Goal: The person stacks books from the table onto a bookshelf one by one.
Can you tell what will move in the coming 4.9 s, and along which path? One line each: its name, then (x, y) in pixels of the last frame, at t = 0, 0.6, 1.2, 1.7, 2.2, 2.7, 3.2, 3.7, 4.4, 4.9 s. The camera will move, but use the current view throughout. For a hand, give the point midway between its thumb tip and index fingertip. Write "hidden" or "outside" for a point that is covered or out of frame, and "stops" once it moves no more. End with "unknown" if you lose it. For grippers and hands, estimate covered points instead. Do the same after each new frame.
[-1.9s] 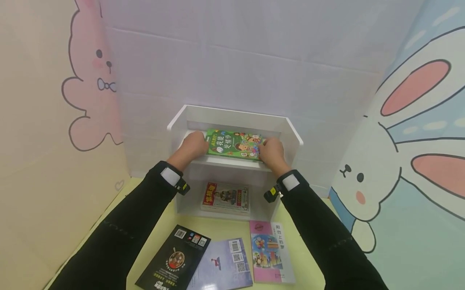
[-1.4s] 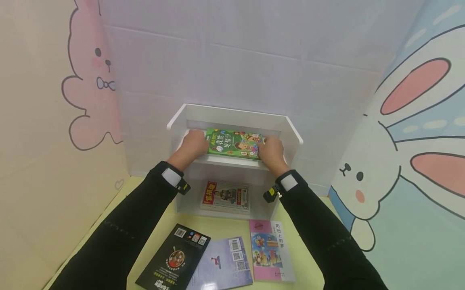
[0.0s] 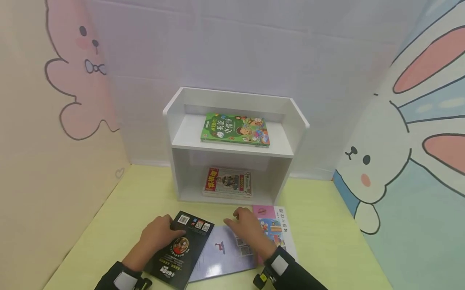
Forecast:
black book with round emblem: (179, 247) (193, 247) (207, 231) (221, 210) (227, 193) (229, 176) (229, 176) (229, 179) stops
left hand: (177, 230) (195, 222) (190, 216) (196, 210) (200, 191) (204, 172) (205, 173) (206, 176) stops
right hand: (228, 219) (211, 223) (228, 211) (244, 200) (250, 187) (253, 176) (253, 176) (251, 180) stops

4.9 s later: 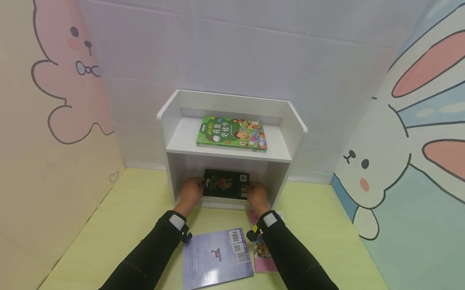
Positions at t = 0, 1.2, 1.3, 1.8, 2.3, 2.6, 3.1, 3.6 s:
lavender book: (217, 257) (217, 257) (216, 257) (217, 257) (217, 253) (217, 248) (221, 235) (230, 193)
left hand: (202, 182) (183, 235) (184, 247) (187, 253) (186, 239) (186, 234) (189, 224) (190, 183)
right hand: (248, 186) (241, 231) (239, 242) (240, 244) (241, 242) (245, 239) (250, 232) (265, 194)

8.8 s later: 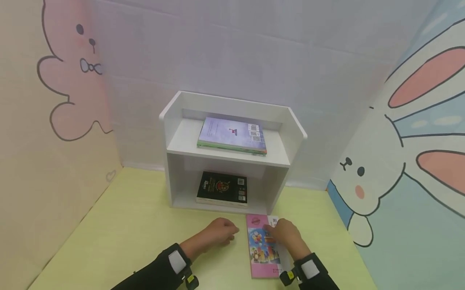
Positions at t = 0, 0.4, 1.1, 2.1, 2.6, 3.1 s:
pink and white illustrated book: (267, 246) (263, 246) (260, 244) (242, 229) (231, 212) (231, 201)
left hand: (236, 230) (244, 233) (246, 231) (222, 217) (205, 208) (198, 195)
right hand: (270, 231) (266, 233) (265, 236) (261, 227) (260, 204) (264, 197)

